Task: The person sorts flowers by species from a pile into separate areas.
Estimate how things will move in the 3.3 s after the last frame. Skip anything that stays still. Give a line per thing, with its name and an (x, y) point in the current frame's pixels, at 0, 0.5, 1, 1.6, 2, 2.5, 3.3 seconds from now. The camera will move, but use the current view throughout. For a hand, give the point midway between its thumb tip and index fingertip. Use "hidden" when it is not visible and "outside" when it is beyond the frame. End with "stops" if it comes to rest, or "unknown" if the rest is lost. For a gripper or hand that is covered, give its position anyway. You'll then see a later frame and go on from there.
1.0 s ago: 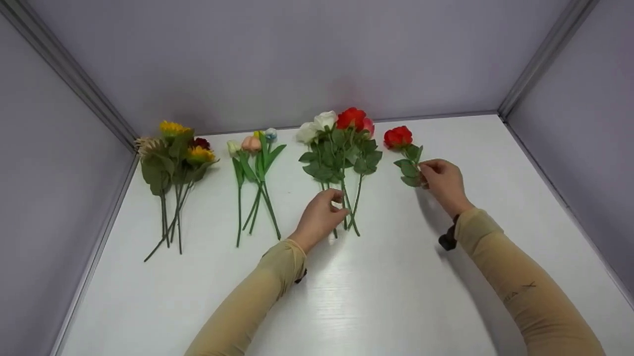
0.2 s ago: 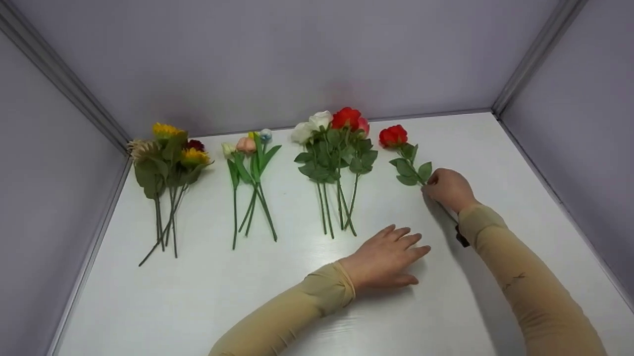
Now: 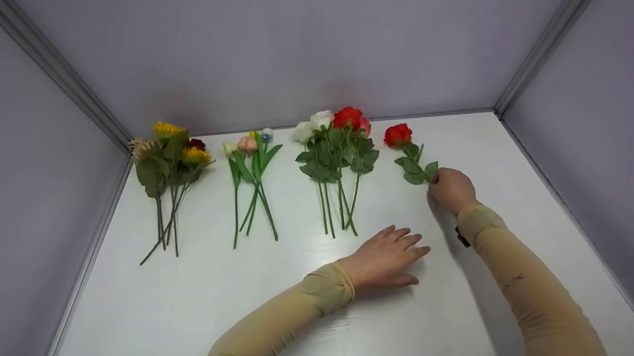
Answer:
red rose with leafy stem: (415, 164) (423, 158) (398, 132) (351, 137) (344, 137) (334, 140) (335, 147)
left hand: (422, 262) (410, 250) (377, 219) (353, 223) (343, 214) (336, 200) (329, 202)
right hand: (435, 186) (439, 179) (394, 165) (350, 176) (341, 173) (335, 164) (357, 170)

